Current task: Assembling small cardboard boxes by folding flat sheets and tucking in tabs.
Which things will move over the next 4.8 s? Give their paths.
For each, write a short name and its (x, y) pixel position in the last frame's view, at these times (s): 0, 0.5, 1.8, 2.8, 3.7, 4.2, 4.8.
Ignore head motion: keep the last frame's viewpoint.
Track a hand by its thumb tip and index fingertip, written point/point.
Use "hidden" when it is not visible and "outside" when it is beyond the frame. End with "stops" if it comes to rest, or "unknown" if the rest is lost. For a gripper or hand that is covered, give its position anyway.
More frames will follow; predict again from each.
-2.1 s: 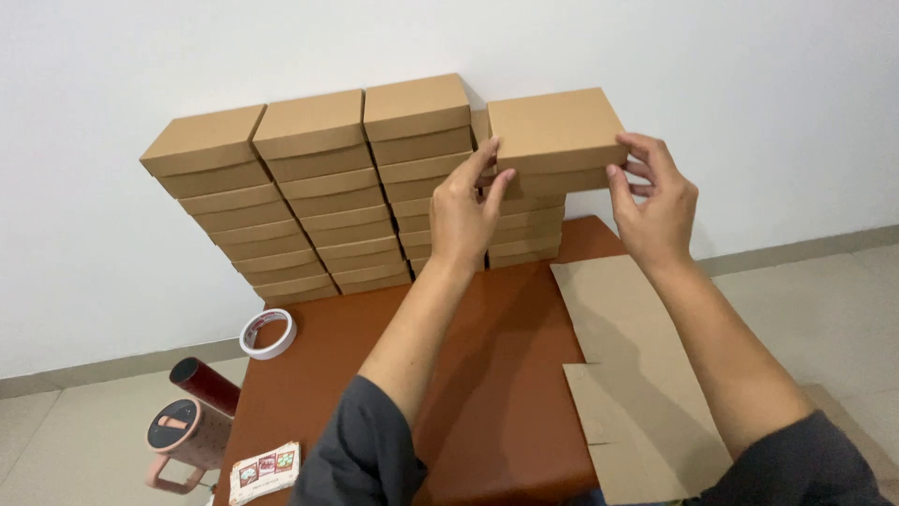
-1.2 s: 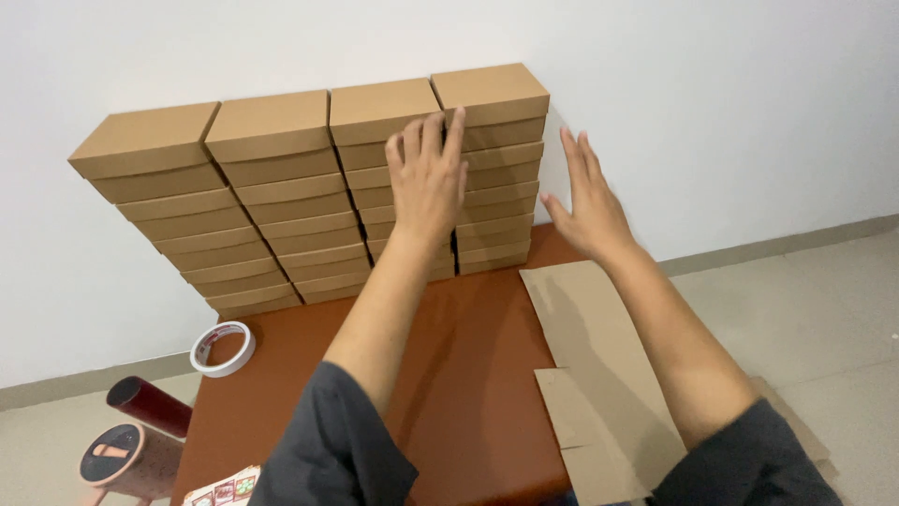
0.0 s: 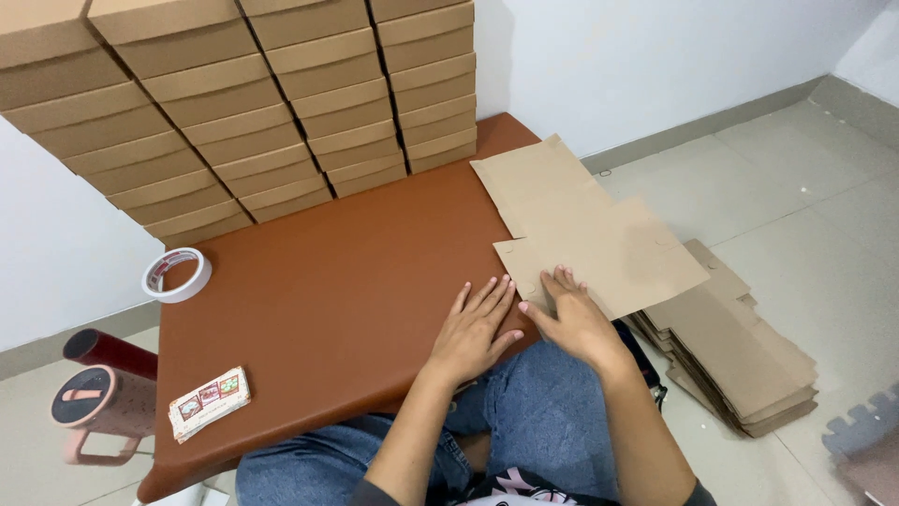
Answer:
die-cut cardboard box sheet: (579, 236) (577, 233) (565, 240) (553, 238) (357, 315) (350, 308) (361, 306)
left hand: (519, 337)/(512, 289) (516, 344)/(534, 321) (546, 349)/(545, 303) (550, 332)/(540, 313) (311, 404)/(303, 409) (306, 386)/(313, 369) (335, 397)/(328, 352)
right hand: (527, 303)/(546, 276) (553, 319)/(546, 284) (570, 303)/(567, 303) (567, 295)/(559, 291) (436, 361)/(429, 339) (425, 363)/(412, 326) (337, 442)/(332, 378)

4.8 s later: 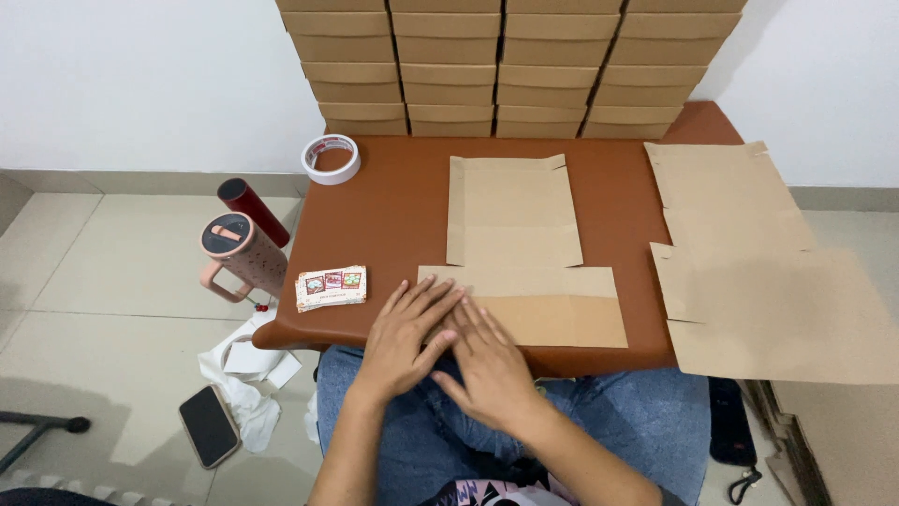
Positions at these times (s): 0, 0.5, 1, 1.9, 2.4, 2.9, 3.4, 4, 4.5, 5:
die-cut cardboard box sheet: (517, 257) (513, 259) (505, 302) (502, 263) (497, 267) (532, 261) (519, 274) (523, 271) (514, 271) (511, 270)
left hand: (457, 334)/(460, 289) (458, 359)/(466, 294) (402, 383)/(440, 352) (429, 284)/(400, 248) (453, 282)/(429, 236) (455, 268)/(456, 259) (453, 289)/(447, 280) (459, 290)/(446, 259) (461, 280)/(471, 199) (467, 267)/(471, 235)
right hand: (435, 373)/(449, 313) (576, 345)/(560, 314) (634, 394)/(585, 353) (460, 313)/(462, 268) (552, 288)/(558, 240) (608, 278)/(586, 250) (578, 290)/(589, 299) (495, 326)/(508, 287) (552, 266)/(536, 216) (562, 254)/(545, 227)

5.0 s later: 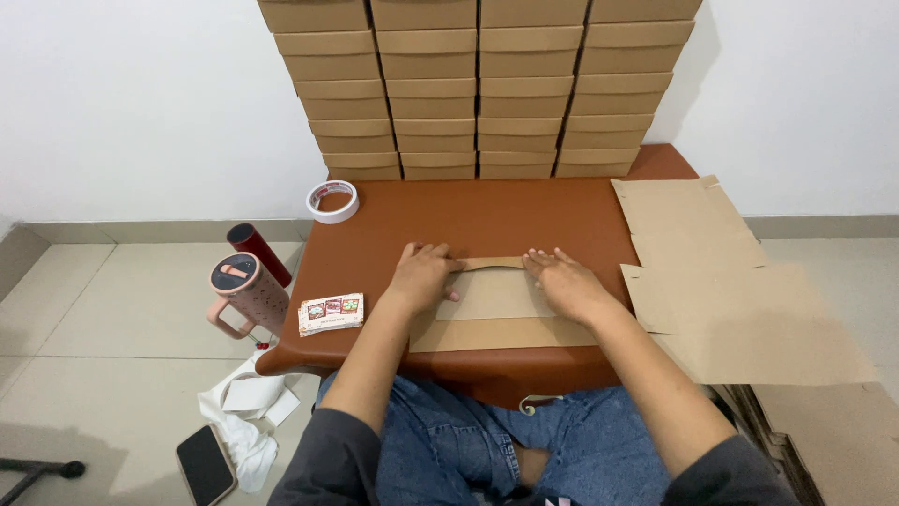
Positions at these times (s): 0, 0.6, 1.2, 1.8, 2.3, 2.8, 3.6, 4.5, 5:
die-cut cardboard box sheet: (499, 301) (516, 307) (496, 304) (435, 269) (452, 263) (457, 260) (451, 254) (487, 279) (481, 275)
left hand: (458, 300)/(461, 270) (440, 298)/(436, 243) (448, 266)/(447, 260) (331, 245)/(327, 240) (510, 328)/(515, 309) (523, 337)/(523, 307) (447, 288)/(445, 283) (489, 320)/(461, 285) (500, 332)/(473, 290)
right hand: (543, 284)/(528, 261) (459, 293)/(444, 272) (596, 309)/(577, 262) (502, 330)/(494, 334) (546, 304)/(560, 274) (533, 328)/(519, 317) (500, 309)/(482, 310) (505, 367)/(501, 359) (564, 356)/(566, 313)

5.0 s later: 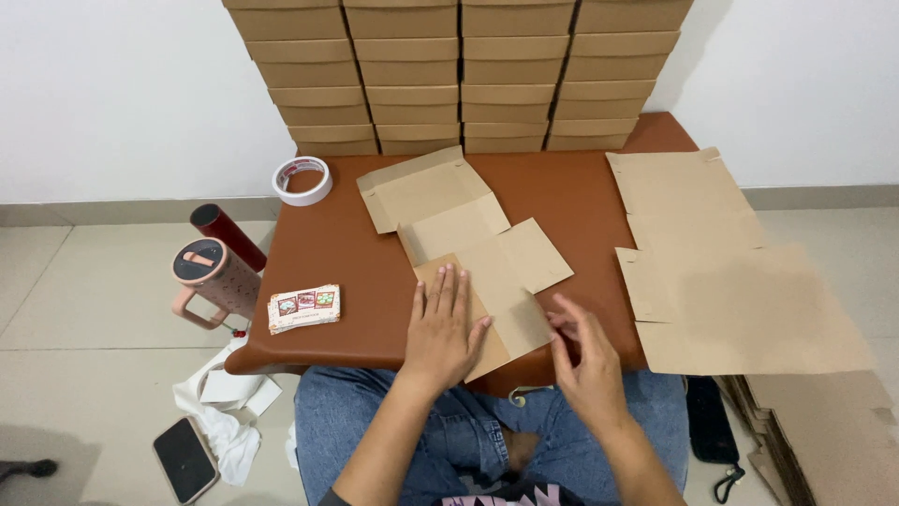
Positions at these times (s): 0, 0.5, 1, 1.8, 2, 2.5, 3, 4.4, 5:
die-cut cardboard box sheet: (466, 257) (461, 258) (450, 257) (449, 254) (450, 252) (451, 255) (466, 271) (454, 280) (466, 249)
left hand: (488, 318)/(459, 273) (505, 332)/(482, 280) (502, 332)/(464, 276) (503, 321)/(418, 245) (505, 312)/(437, 242) (439, 241)/(392, 213) (406, 234)/(376, 212) (388, 301)/(432, 266) (469, 294)/(468, 292)
right hand: (555, 342)/(558, 298) (524, 316)/(523, 275) (518, 314)/(512, 270) (470, 265)/(475, 226) (464, 258)/(468, 217) (534, 246)/(520, 229) (496, 208)/(515, 187) (505, 318)/(519, 262) (592, 283)/(592, 269)

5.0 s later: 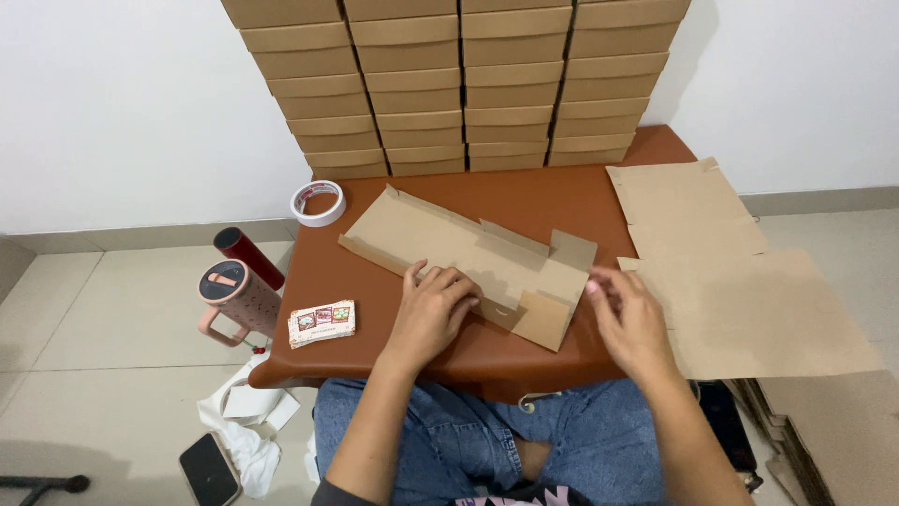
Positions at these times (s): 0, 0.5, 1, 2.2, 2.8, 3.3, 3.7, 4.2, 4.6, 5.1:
die-cut cardboard box sheet: (471, 260) (470, 257) (458, 256) (446, 262) stops
left hand: (475, 303)/(474, 301) (500, 320)/(502, 324) (512, 318)/(504, 332) (510, 322)/(503, 341) (508, 318)/(504, 334) (506, 323)/(503, 340) (518, 333)/(511, 343) (515, 330)/(515, 333) (515, 325)/(510, 333) (516, 319)/(512, 331)
right hand: (594, 288)/(594, 275) (540, 318)/(537, 313) (531, 312)/(531, 312) stops

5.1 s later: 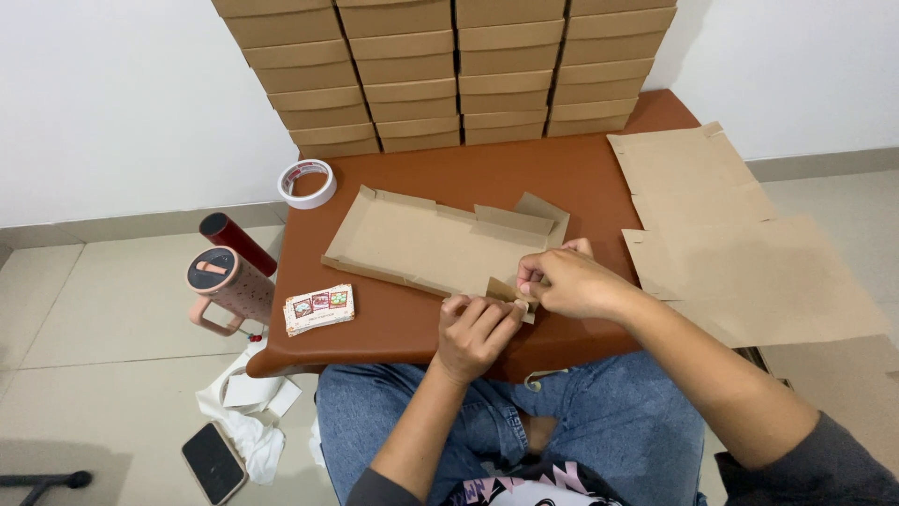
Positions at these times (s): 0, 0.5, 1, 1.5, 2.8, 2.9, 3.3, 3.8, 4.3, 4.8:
die-cut cardboard box sheet: (447, 249) (446, 249) (445, 250) (445, 250) (506, 255) (504, 255) (511, 259) (504, 258) (495, 261) (512, 252)
left hand: (520, 302)/(517, 314) (523, 307)/(523, 317) (522, 305)/(521, 313) (519, 312)/(524, 291) (487, 362)/(488, 331) (531, 386)/(512, 349) (502, 373)/(499, 377) (457, 356)/(448, 348) (456, 340)/(454, 347) (474, 329)/(469, 329)
right hand: (530, 293)/(534, 297) (527, 291)/(532, 298) (527, 292)/(530, 296) (537, 293)/(531, 295) (531, 357)/(520, 347) (547, 337)/(524, 324) (555, 341)/(531, 336) (558, 346)/(543, 336) (543, 347)/(538, 342) (504, 336)/(503, 341)

